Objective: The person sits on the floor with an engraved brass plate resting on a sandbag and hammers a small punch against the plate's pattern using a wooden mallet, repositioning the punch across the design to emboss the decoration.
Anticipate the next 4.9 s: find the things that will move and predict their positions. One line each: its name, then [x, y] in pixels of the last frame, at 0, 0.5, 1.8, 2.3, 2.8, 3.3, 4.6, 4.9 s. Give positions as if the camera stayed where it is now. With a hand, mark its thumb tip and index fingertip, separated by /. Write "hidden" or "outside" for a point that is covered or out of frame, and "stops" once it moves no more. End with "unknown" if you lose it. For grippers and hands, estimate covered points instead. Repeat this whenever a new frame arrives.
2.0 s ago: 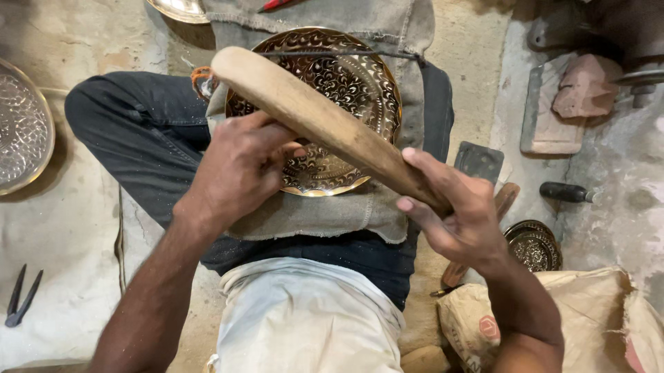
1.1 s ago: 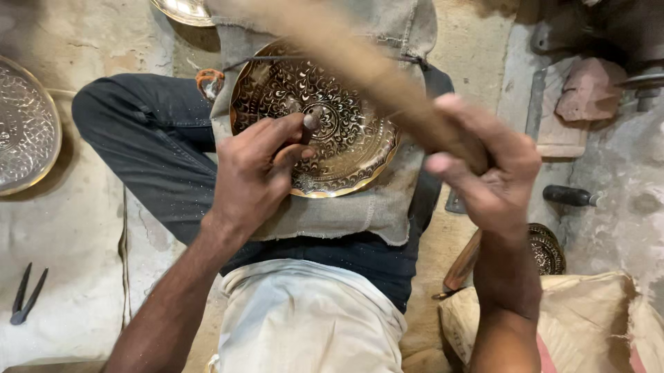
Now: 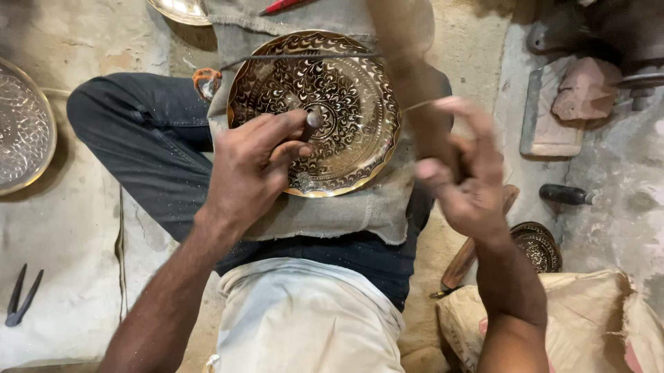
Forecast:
wooden mallet stick: [415, 83] [334, 110] [491, 29] [424, 74] [393, 89] [357, 95] [358, 94] [346, 112]
small metal punch: [311, 123] [307, 133] [184, 140] [299, 138] [328, 137] [331, 144] [318, 142] [319, 140]
left hand: [302, 143]/[305, 120] [299, 141]/[307, 125] [218, 157]/[191, 128] [314, 163]/[308, 127] [324, 161]/[329, 123] [334, 164]/[329, 129] [315, 162]/[313, 126] [315, 158]/[318, 124]
right hand: [421, 165]/[442, 106] [401, 183]/[409, 127] [429, 98]/[467, 63] [441, 173]/[471, 119] [433, 181]/[465, 120] [432, 161]/[435, 102] [436, 168]/[442, 103] [414, 159]/[413, 96]

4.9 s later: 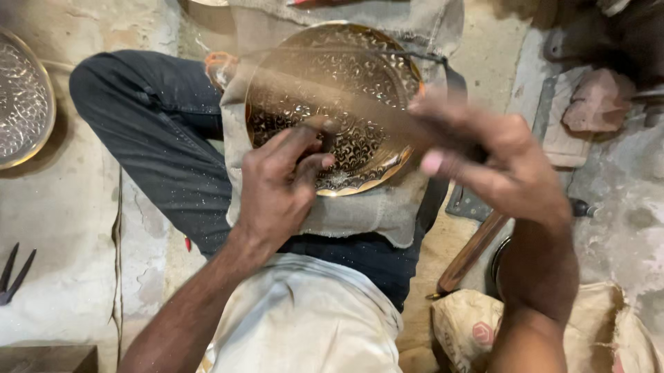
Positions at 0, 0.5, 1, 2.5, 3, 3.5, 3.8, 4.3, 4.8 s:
wooden mallet stick: [358, 109] [360, 114] [400, 82] [454, 90] [416, 99] [381, 88] [350, 106] [371, 104] [434, 89]
small metal punch: [327, 135] [329, 139] [333, 134] [341, 134] [343, 135] [336, 127] [332, 133] [340, 126] [345, 127]
left hand: [322, 153]/[328, 119] [328, 154]/[328, 134] [320, 157]/[329, 125] [322, 157]/[344, 125] [316, 157]/[342, 122] [320, 143]/[336, 111] [305, 149]/[335, 112] [314, 144]/[336, 121] [316, 145]/[341, 114]
right hand: [424, 161]/[428, 98] [426, 175]/[425, 114] [439, 176]/[444, 119] [438, 173]/[459, 117] [432, 182]/[448, 141] [425, 173]/[456, 122] [432, 163]/[465, 111] [422, 180]/[440, 124] [441, 179]/[464, 134]

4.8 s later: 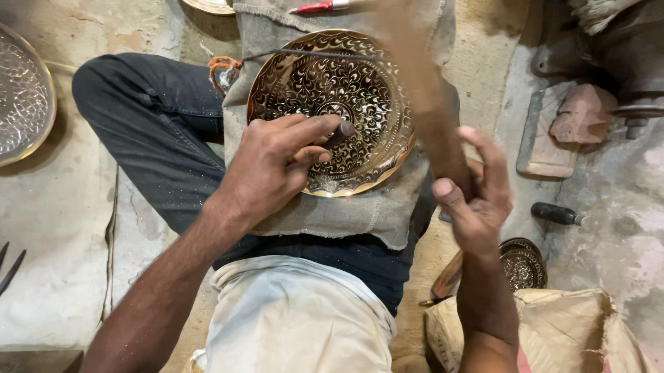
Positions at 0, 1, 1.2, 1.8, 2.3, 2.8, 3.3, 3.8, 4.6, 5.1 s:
wooden mallet stick: [427, 98] [368, 120] [474, 87] [368, 128] [431, 89] [410, 95] [385, 97] [419, 103] [440, 114] [469, 99]
left hand: [313, 149]/[338, 120] [329, 152]/[342, 122] [329, 153]/[342, 125] [321, 147]/[340, 127] [303, 140]/[332, 111] [315, 140]/[333, 112] [308, 141]/[333, 115] [314, 141]/[337, 113] [316, 143]/[340, 115] [323, 145]/[339, 117]
right hand: [434, 185]/[456, 142] [424, 190]/[452, 147] [439, 195]/[475, 142] [418, 203]/[437, 157] [428, 163]/[469, 116] [426, 169]/[460, 121] [413, 182]/[442, 136] [414, 184]/[443, 140] [426, 187]/[462, 138] [429, 190]/[463, 141]

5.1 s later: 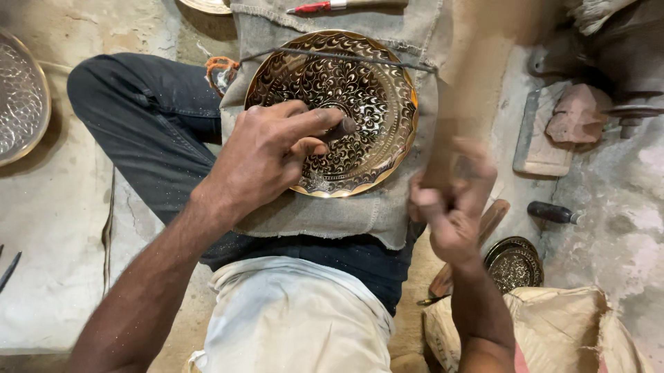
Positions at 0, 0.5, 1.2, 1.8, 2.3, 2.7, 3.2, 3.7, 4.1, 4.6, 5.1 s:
wooden mallet stick: [467, 98] [365, 118] [440, 103] [369, 107] [430, 55] [344, 95] [363, 95] [345, 118] [348, 121] [358, 87] [357, 120]
small metal punch: [343, 127] [338, 131] [343, 123] [341, 125] [283, 121] [324, 135] [313, 133] [315, 144] [318, 146] [323, 137] [324, 144]
left hand: [321, 145]/[338, 117] [323, 145]/[338, 120] [316, 142]/[337, 111] [328, 139]/[343, 115] [306, 147]/[300, 118] [322, 153]/[328, 125] [316, 150]/[321, 127] [316, 152]/[320, 123] [314, 153]/[320, 120] [319, 156]/[321, 133] [319, 155]/[326, 138]
right hand: [428, 189]/[461, 141] [412, 203]/[430, 156] [439, 187]/[465, 139] [414, 188]/[427, 151] [406, 110]/[442, 86] [413, 180]/[432, 130] [427, 167]/[429, 101] [417, 169]/[417, 105] [420, 178]/[418, 114] [422, 181]/[419, 123] [421, 184]/[418, 125]

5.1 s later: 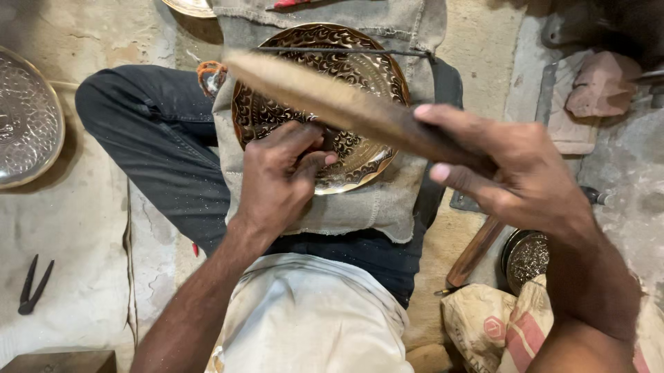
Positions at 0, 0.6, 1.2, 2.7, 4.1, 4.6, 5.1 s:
wooden mallet stick: [358, 112] [362, 99] [390, 49] [347, 112] [436, 68] [505, 69] [495, 74]
small metal punch: [328, 139] [331, 134] [309, 134] [314, 141] [345, 117] [349, 119] [350, 121]
left hand: [323, 151]/[329, 133] [325, 153]/[333, 127] [315, 152]/[313, 123] [322, 155]/[318, 138] [336, 137]/[346, 108] [338, 139]/[350, 108] [338, 140]/[352, 110]
right hand: [429, 174]/[422, 113] [428, 167]/[433, 98] [429, 129]/[422, 66] [424, 160]/[404, 108] [444, 158]/[469, 107] [465, 161]/[490, 113] [460, 166]/[487, 115]

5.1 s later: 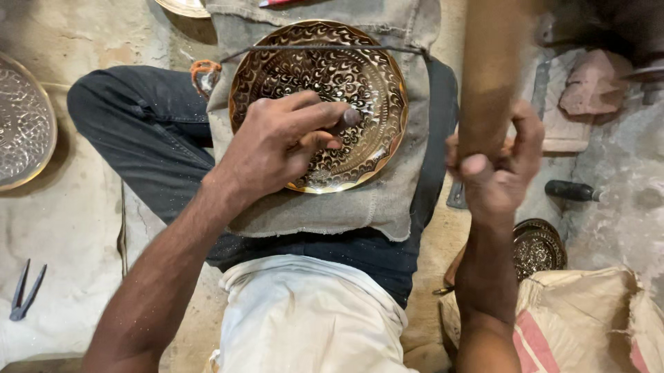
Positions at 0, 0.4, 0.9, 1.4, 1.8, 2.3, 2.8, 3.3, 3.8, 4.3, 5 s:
wooden mallet stick: [490, 73] [409, 84] [451, 74] [386, 96] [513, 57] [501, 71] [474, 81] [467, 76] [381, 100] [427, 90] [378, 94]
small metal punch: [347, 120] [350, 121] [354, 119] [351, 119] [351, 106] [350, 107] [350, 108] [352, 110] [347, 114] [316, 123] [318, 121]
left hand: [335, 139]/[348, 109] [322, 135]/[349, 109] [318, 133]/[354, 111] [337, 129]/[352, 110] [343, 126]/[355, 99] [341, 129]/[353, 93] [327, 124]/[353, 94] [323, 124]/[351, 101] [318, 127]/[349, 104] [316, 140]/[319, 113] [317, 139]/[317, 116]
right hand: [457, 164]/[483, 114] [443, 164]/[474, 113] [453, 166]/[485, 114] [439, 177]/[461, 129] [467, 146]/[507, 92] [465, 150]/[498, 103] [449, 158]/[489, 113] [448, 171]/[486, 118] [431, 184]/[454, 134] [439, 176]/[480, 126] [418, 148]/[444, 76]

